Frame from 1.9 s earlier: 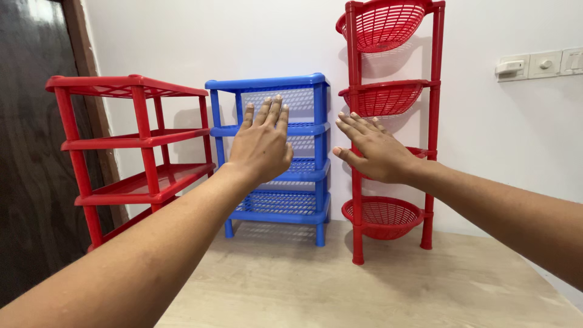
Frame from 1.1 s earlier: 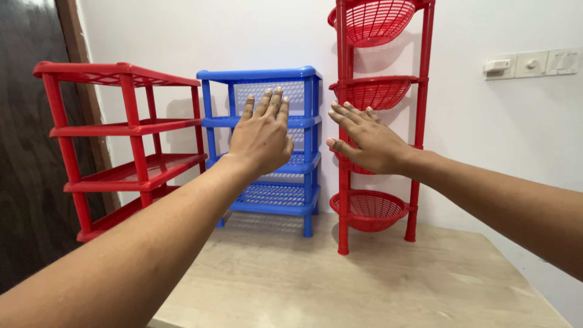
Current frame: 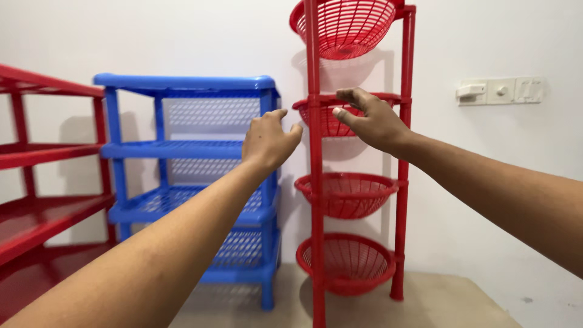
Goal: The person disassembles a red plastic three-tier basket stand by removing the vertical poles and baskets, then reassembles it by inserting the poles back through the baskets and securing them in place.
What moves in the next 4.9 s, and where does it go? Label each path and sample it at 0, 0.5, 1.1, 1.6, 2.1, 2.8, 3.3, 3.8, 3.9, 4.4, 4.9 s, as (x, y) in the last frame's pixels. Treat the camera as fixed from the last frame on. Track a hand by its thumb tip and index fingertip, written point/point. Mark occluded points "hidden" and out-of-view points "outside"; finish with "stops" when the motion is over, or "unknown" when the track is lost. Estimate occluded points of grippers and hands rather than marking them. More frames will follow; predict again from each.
red tiered basket stand: (351, 193) (357, 189) (362, 191) (370, 196) (371, 203) (371, 202) (375, 200) (375, 201) (375, 200) (378, 199) (363, 201)
round red plastic basket: (344, 25) (351, 7) (366, 1) (380, 0) (377, 1) (378, 0) (382, 1) (379, 5) (381, 4) (384, 2) (362, 8)
red plastic pole: (407, 56) (416, 49) (421, 45) (428, 35) (429, 41) (428, 38) (429, 36) (430, 34) (430, 33) (437, 36) (418, 33)
red plastic pole: (312, 46) (318, 34) (344, 25) (382, 25) (379, 23) (389, 25) (396, 26) (392, 26) (392, 25) (384, 23) (364, 27)
left hand: (296, 127)/(283, 111) (333, 111)/(325, 113) (339, 100)/(326, 104) (348, 93)/(312, 93) (367, 89)/(354, 90) (381, 88)/(365, 82) (389, 88)/(371, 80) (384, 81)/(366, 88) (384, 82)/(366, 88) (381, 77)/(363, 86) (365, 80)/(346, 84)
right hand: (335, 111)/(340, 94) (328, 75)/(341, 54) (333, 70)/(344, 62) (342, 25)/(335, 35) (312, 36)/(329, 45) (334, 47)/(341, 43) (334, 42)/(352, 36) (335, 39)/(350, 31) (336, 40)/(353, 30) (335, 22)/(344, 30) (313, 37)/(329, 31)

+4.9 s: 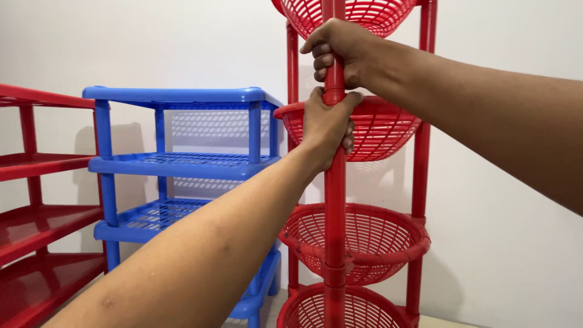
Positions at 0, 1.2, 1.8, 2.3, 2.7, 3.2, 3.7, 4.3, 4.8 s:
red tiered basket stand: (355, 237) (367, 240) (371, 239) (365, 242) (370, 243) (372, 242) (359, 247) (333, 248) (351, 249)
round red plastic basket: (348, 11) (359, 13) (365, 16) (364, 15) (368, 15) (364, 22) (352, 27) (334, 26) (356, 38)
red plastic pole: (427, 38) (453, 46) (463, 52) (453, 45) (462, 43) (458, 41) (467, 42) (447, 36) (454, 42)
red plastic pole: (333, 32) (322, 30) (324, 31) (319, 34) (320, 38) (320, 44) (269, 47) (228, 51) (263, 65)
left hand: (361, 95)/(342, 99) (348, 96)/(337, 96) (344, 99)/(340, 97) (351, 101)/(342, 107) (352, 98)/(314, 94) (336, 105)/(324, 120) (275, 99)/(282, 114) (231, 105)/(221, 127) (260, 126)/(244, 124)
right hand: (306, 48)/(322, 40) (292, 23)/(316, 46) (294, 50)/(310, 59) (294, 16)/(306, 39) (348, 8)/(333, 37) (446, 54)/(456, 61) (449, 64)/(480, 64) (424, 27)/(433, 53) (425, 30)/(435, 52)

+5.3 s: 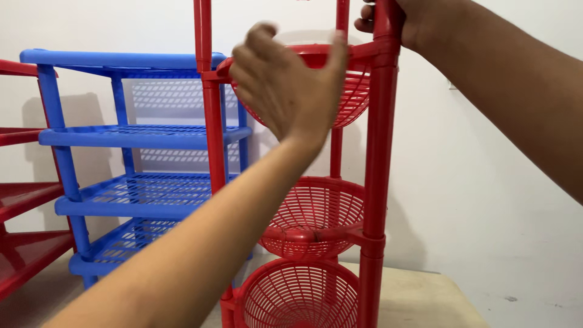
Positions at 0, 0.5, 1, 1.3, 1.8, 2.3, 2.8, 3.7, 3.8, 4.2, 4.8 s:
red tiered basket stand: (310, 214) (309, 214) (304, 213) (304, 214) (300, 210) (294, 207) (300, 209) (299, 210) (301, 211) (296, 210) (332, 209)
red plastic pole: (389, 11) outside outside outside outside outside outside outside outside outside outside
red plastic pole: (203, 29) (191, 9) (184, 3) (182, 4) outside outside outside outside outside outside (80, 35)
left hand: (338, 35)/(268, 29) (390, 48)/(352, 66) (377, 53)/(349, 70) (375, 57)/(349, 66) (349, 52)/(299, 42) (347, 64)/(291, 38) (340, 75)/(313, 49) (333, 67)/(304, 45) (340, 63)/(306, 39) (333, 75)/(309, 47) (324, 71)/(307, 49)

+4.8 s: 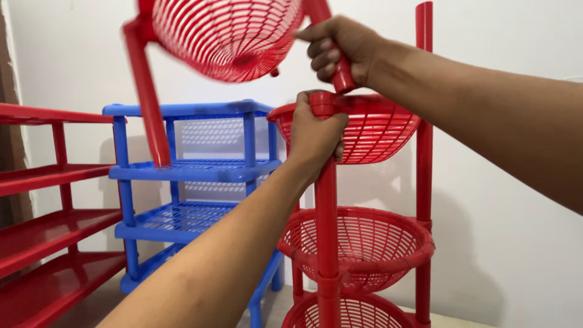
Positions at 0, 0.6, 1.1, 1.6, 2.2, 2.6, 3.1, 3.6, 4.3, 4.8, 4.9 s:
red tiered basket stand: (355, 244) (354, 244) (362, 257) stops
round red plastic basket: (226, 32) (269, 33) (259, 34) (204, 71) (142, 215) (162, 291) outside outside outside outside outside
red plastic pole: (328, 38) (352, 44) (338, 48) (298, 86) (238, 216) (238, 280) (243, 320) (260, 300) (277, 296) (273, 300) (282, 301)
red plastic pole: (148, 102) (191, 88) (187, 85) (141, 129) (106, 322) outside outside outside outside outside outside
left hand: (342, 118)/(326, 99) (348, 120)/(306, 98) (276, 106)/(257, 117) (229, 185)/(227, 194) (122, 326)/outside (106, 302)/(114, 304) (176, 254)/(186, 262) (178, 258)/(205, 282) (208, 270)/(215, 270) stops
right hand: (299, 33)/(313, 34) (322, 41)/(345, 42) (305, 43)/(330, 49) (260, 92)/(292, 98) (234, 261)/(254, 249) (243, 325)/(256, 311) outside outside/(276, 317) (223, 323)/(250, 309) (245, 311)/(240, 285) (240, 304)/(242, 283)

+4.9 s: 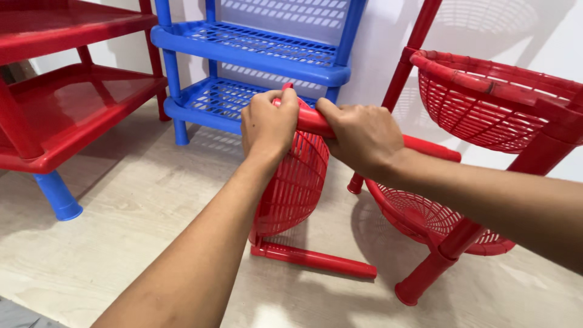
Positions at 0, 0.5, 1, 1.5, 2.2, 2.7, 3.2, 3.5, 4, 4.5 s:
round red plastic basket: (291, 173) (292, 171) (292, 173) (295, 173) (284, 175) (266, 166) (255, 161) (238, 172) (243, 158) (250, 160)
red plastic pole: (378, 138) (384, 143) (376, 140) (390, 150) (400, 166) (404, 168) (389, 200) (376, 228) (356, 252) (336, 252)
red plastic pole: (317, 261) (317, 266) (318, 270) (320, 269) (320, 278) (302, 272) (320, 251) (292, 280) (266, 274) (262, 275)
left hand: (289, 89)/(289, 96) (282, 89)/(283, 100) (285, 89)/(288, 102) (287, 91)/(290, 106) (265, 94)/(268, 110) (262, 82)/(256, 78) (210, 80)/(211, 79) (195, 92)/(215, 100) (214, 78)/(234, 97) (222, 76)/(241, 95)
right hand: (321, 134)/(326, 112) (325, 113)/(355, 161) (326, 149)/(356, 150) (350, 118)/(355, 162) (353, 168)/(378, 157) (355, 133)/(367, 148) (336, 170)/(355, 180) (355, 219)/(351, 210) (342, 251)/(345, 229) (269, 283)/(282, 270)

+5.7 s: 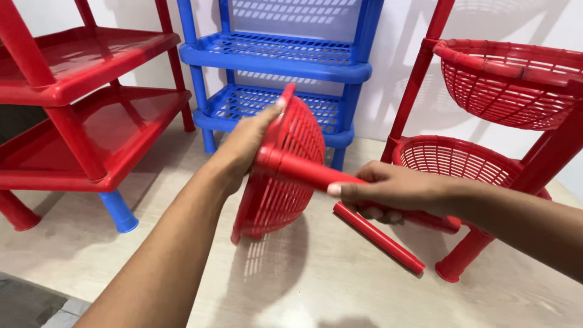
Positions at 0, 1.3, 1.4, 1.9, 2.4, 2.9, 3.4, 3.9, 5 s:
round red plastic basket: (282, 164) (280, 165) (281, 166) (282, 162) (282, 159) (279, 158) (274, 156) (281, 157) (261, 182)
red plastic pole: (366, 194) (360, 172) (356, 175) (349, 186) (348, 170) (338, 190) (332, 168) (345, 196) (411, 240)
left hand: (281, 101)/(295, 127) (274, 108)/(274, 121) (275, 110)/(272, 124) (278, 108)/(275, 120) (278, 105)/(268, 118) (267, 107)/(267, 122) (263, 105)/(259, 122) (267, 108)/(266, 125) (305, 211)/(290, 214)
right hand: (335, 191)/(364, 210) (318, 160)/(339, 174) (323, 140)/(345, 183) (316, 161)/(331, 200) (319, 178)/(346, 163) (298, 188)/(318, 189) (323, 176)/(334, 155) (292, 172)/(300, 200) (395, 249)/(400, 232)

